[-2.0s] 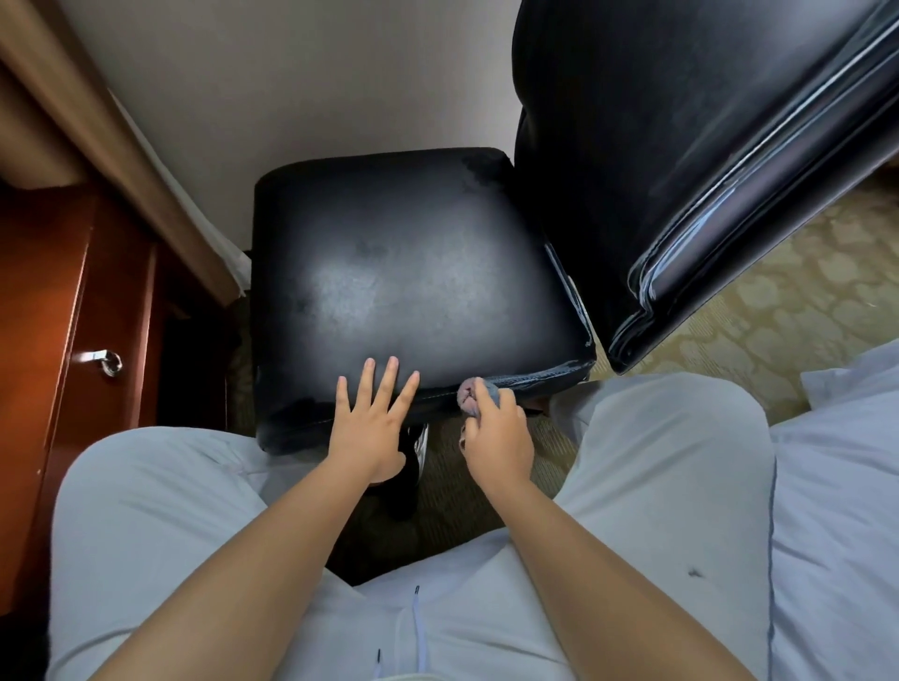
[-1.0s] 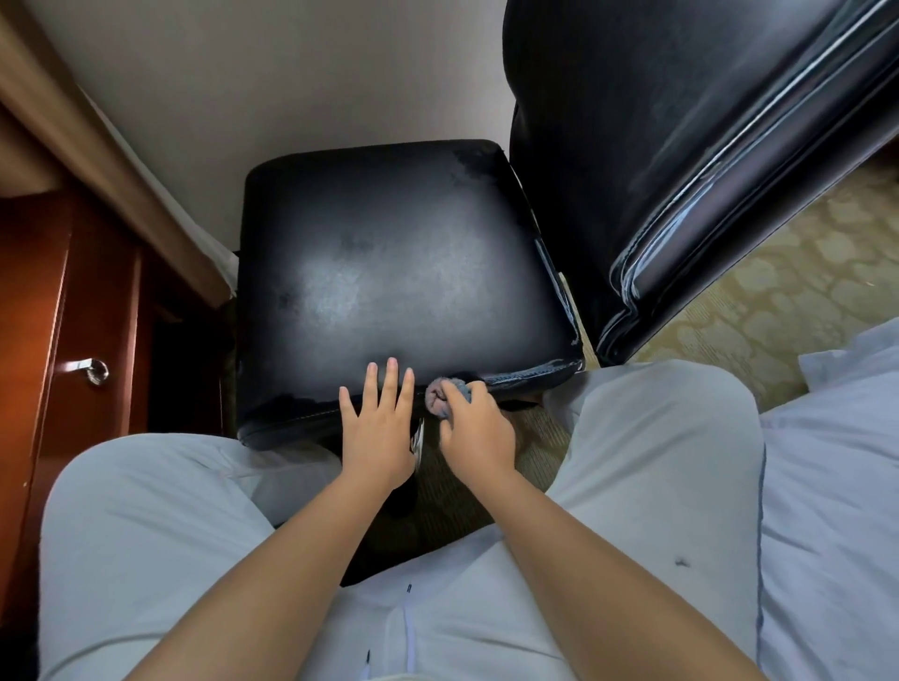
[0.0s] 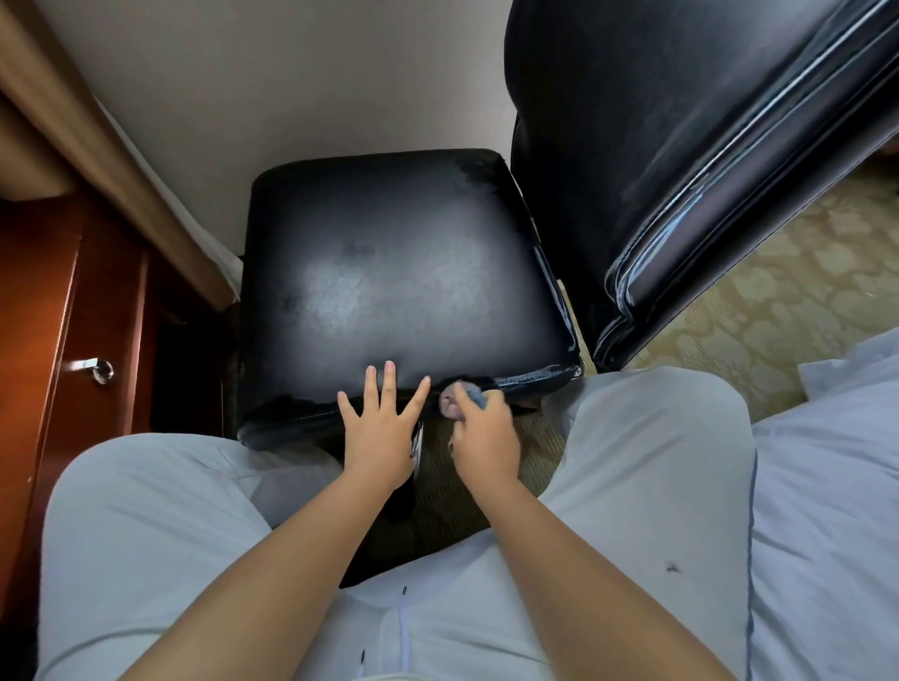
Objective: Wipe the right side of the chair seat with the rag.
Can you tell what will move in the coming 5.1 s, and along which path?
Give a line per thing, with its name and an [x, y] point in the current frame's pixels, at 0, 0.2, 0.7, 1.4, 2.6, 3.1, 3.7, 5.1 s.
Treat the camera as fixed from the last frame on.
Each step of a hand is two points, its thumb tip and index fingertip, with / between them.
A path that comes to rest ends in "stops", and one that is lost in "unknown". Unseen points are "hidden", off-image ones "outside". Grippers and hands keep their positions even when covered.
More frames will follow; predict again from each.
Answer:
pink and blue-grey rag: [459, 400] [480, 396] [463, 404] [457, 400] [483, 396] [461, 407] [481, 404] [501, 412]
left hand: [408, 446]/[422, 369] [405, 445]/[420, 369] [406, 447]/[420, 369] [404, 447]/[420, 370] [402, 441]/[407, 370] [420, 441]/[432, 375] [392, 440]/[413, 375] [437, 443]/[457, 376]
right hand: [462, 412]/[462, 380] [482, 406]/[491, 374] [466, 419]/[467, 377] [460, 414]/[463, 373] [489, 405]/[493, 370] [466, 415]/[463, 377] [483, 415]/[483, 381] [507, 422]/[504, 394]

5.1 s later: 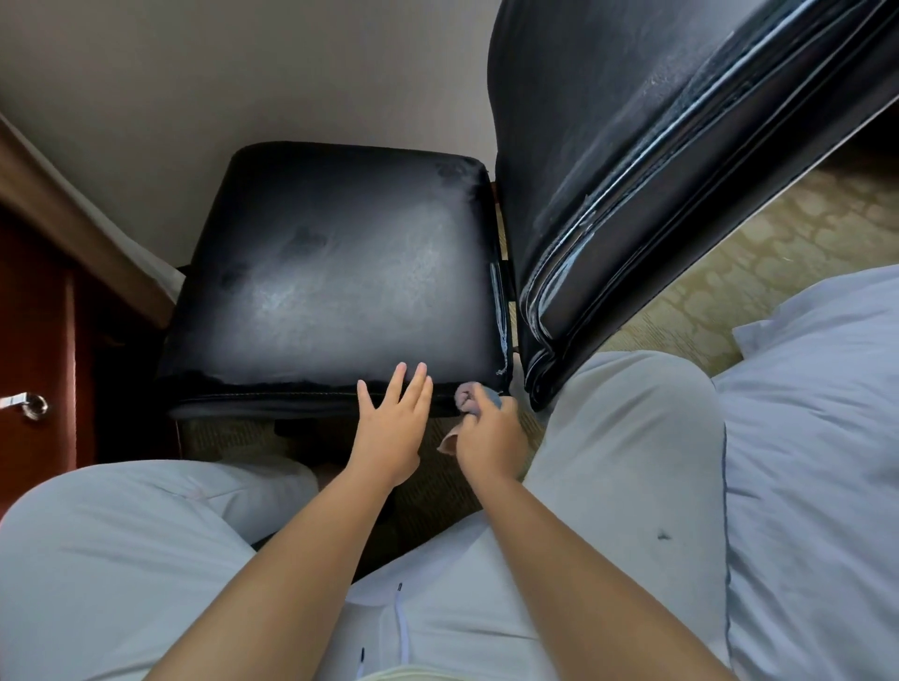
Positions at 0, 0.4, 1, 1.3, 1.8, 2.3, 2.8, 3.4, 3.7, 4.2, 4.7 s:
pink and blue-grey rag: [472, 400] [486, 397] [468, 402] [465, 412] [494, 386] [467, 385] [428, 394] [416, 398] [444, 392] [405, 397] [394, 400]
left hand: [412, 438]/[425, 370] [412, 433]/[425, 368] [383, 435]/[403, 364] [386, 432]/[409, 365] [409, 429]/[428, 367] [379, 412]/[385, 359] [372, 414]/[379, 359] [358, 417]/[366, 362] [355, 421]/[366, 366] [352, 426]/[358, 368] [327, 447]/[338, 391]
right hand: [479, 408]/[473, 382] [493, 407]/[492, 380] [473, 407]/[483, 378] [469, 412]/[481, 387] [500, 390]/[511, 370] [470, 394]/[472, 367] [431, 403]/[431, 375] [416, 410]/[419, 378] [449, 400]/[448, 372] [409, 405]/[407, 376] [398, 428]/[397, 395]

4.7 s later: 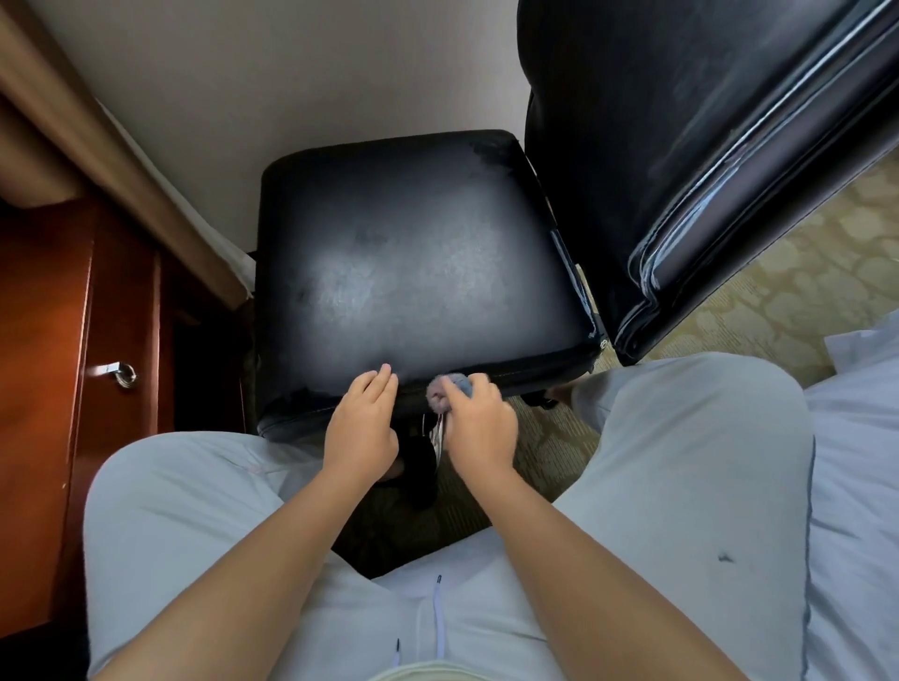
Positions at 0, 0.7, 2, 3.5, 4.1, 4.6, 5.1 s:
pink and blue-grey rag: [445, 393] [464, 389] [435, 406] [445, 412] [486, 389] [504, 378] [513, 379]
left hand: [378, 435]/[390, 380] [397, 433]/[405, 366] [386, 431]/[373, 364] [405, 435]/[396, 374] [399, 417]/[410, 355] [443, 400]/[436, 334] [407, 393]/[417, 338]
right hand: [448, 422]/[448, 389] [462, 415]/[467, 383] [448, 445]/[438, 402] [446, 427]/[439, 387] [492, 402]/[494, 359] [508, 392]/[512, 350] [517, 389]/[524, 352]

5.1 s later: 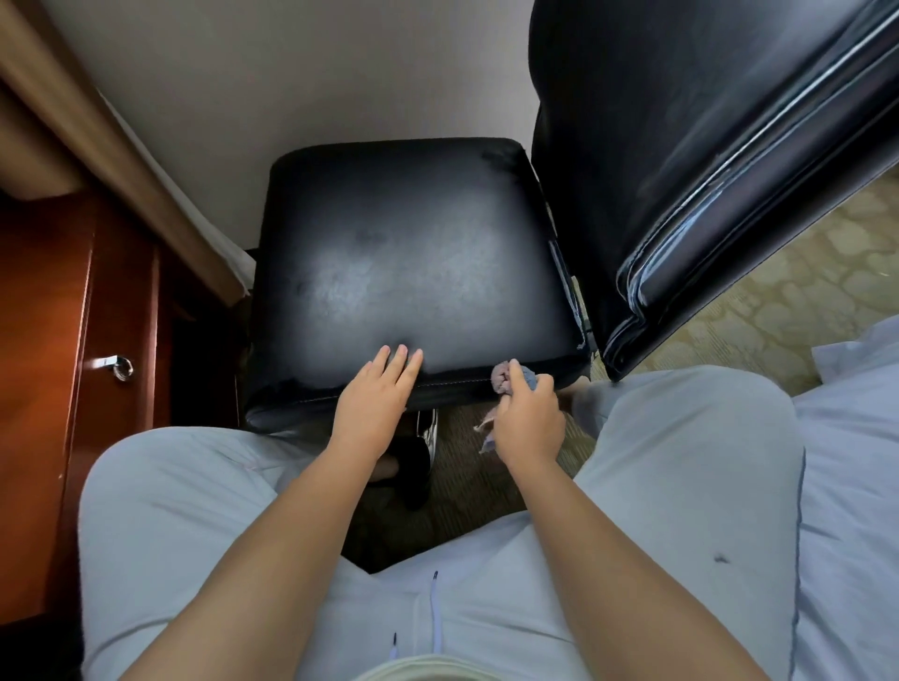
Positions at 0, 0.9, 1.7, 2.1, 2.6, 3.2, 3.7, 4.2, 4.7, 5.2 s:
pink and blue-grey rag: [508, 381] [539, 362] [550, 361] [547, 369] [547, 368] [540, 358] [542, 343] [537, 367] [522, 370] [534, 355]
left hand: [404, 392]/[415, 338] [467, 396]/[467, 332] [477, 399]/[495, 330] [477, 401]/[494, 332] [480, 403]/[493, 334] [481, 403]/[493, 333] [478, 406]/[488, 338] [460, 407]/[484, 342] [443, 392]/[470, 340] [456, 390]/[471, 342]
right hand: [512, 390]/[520, 354] [516, 389]/[538, 364] [552, 369]/[564, 342] [544, 386]/[559, 357] [547, 373]/[560, 361] [564, 354]/[576, 355] [551, 344]/[559, 350] [547, 369]/[566, 367] [532, 363]/[557, 358] [533, 365]/[574, 354]

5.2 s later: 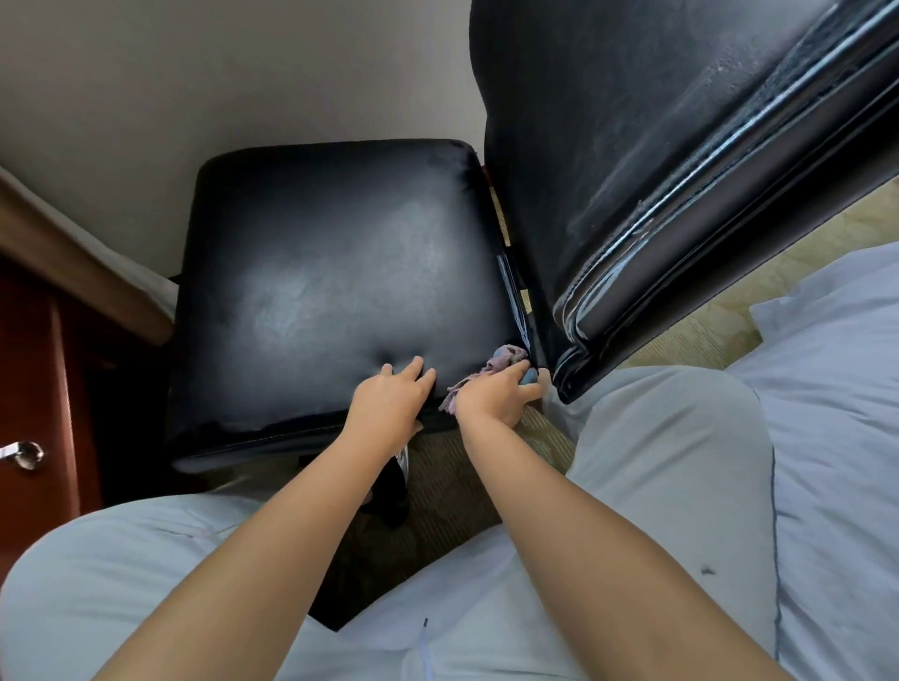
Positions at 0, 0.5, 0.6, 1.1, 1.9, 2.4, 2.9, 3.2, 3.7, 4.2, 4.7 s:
pink and blue-grey rag: [494, 368] [518, 313] [521, 306] [523, 297] [510, 255] [525, 275] [532, 284] [517, 264] [511, 276] [518, 267] [508, 274]
black leather swivel chair: [405, 278] [399, 272] [399, 269] [399, 265] [400, 259] [404, 259] stops
left hand: [418, 418]/[427, 363] [470, 399]/[452, 315] [473, 395]/[454, 313] [481, 386]/[452, 320] [482, 385]/[470, 281] [475, 393]/[467, 286] [471, 396]/[466, 288] [469, 396]/[466, 288] [468, 396]/[468, 291] [470, 395]/[464, 288] [477, 361]/[458, 266]
right hand: [495, 380]/[535, 362] [501, 328]/[532, 303] [508, 318]/[536, 294] [529, 322]/[525, 289] [506, 271]/[513, 259] [522, 289]/[526, 287] [529, 302]/[538, 295] [512, 278]/[521, 271] [508, 289]/[514, 282] [518, 286]/[526, 264] [509, 287]/[521, 273]

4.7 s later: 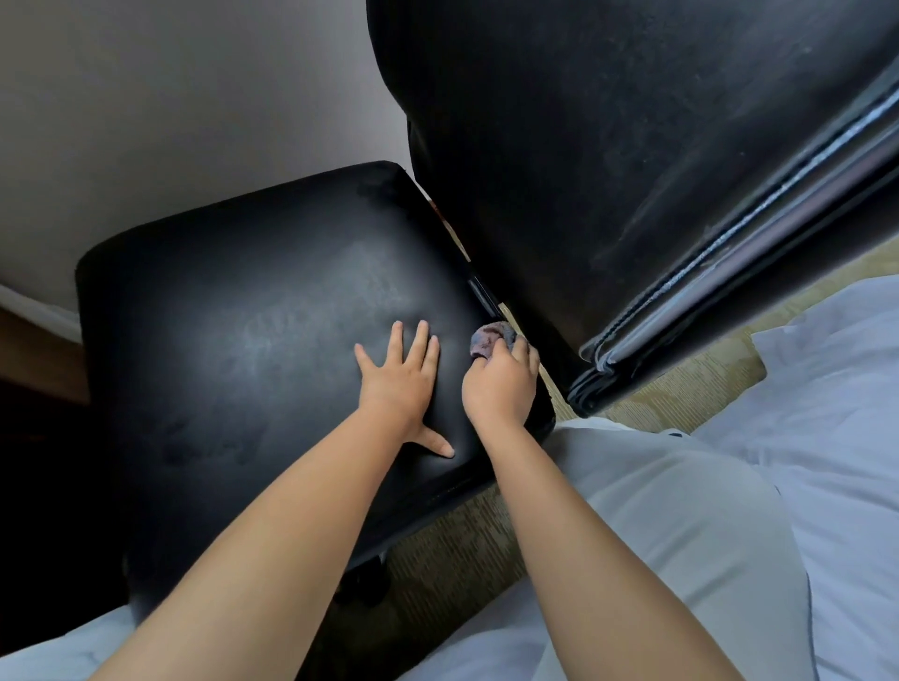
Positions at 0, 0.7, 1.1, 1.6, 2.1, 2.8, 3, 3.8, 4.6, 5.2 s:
pink and blue-grey rag: [490, 338] [483, 341] [466, 292] [477, 336] [457, 289] [473, 344] [463, 313] [473, 335] [484, 380] [477, 430]
black leather swivel chair: [371, 330] [372, 331] [376, 327] [376, 330] [374, 330] [369, 330] [368, 328] [372, 333] [379, 342] [382, 349]
left hand: [456, 448]/[431, 332] [454, 451]/[432, 335] [450, 455]/[434, 339] [445, 459]/[432, 340] [442, 463]/[433, 343] [447, 457]/[431, 339] [449, 455]/[432, 338] [454, 460]/[435, 345] [450, 480]/[434, 382] [457, 509]/[430, 391]
right hand: [492, 356]/[505, 334] [487, 363]/[494, 335] [461, 311]/[475, 297] [481, 364]/[485, 332] [454, 306]/[467, 292] [475, 366]/[485, 333] [459, 334]/[479, 300] [477, 358]/[486, 323] [487, 403]/[503, 368] [489, 458]/[493, 407]

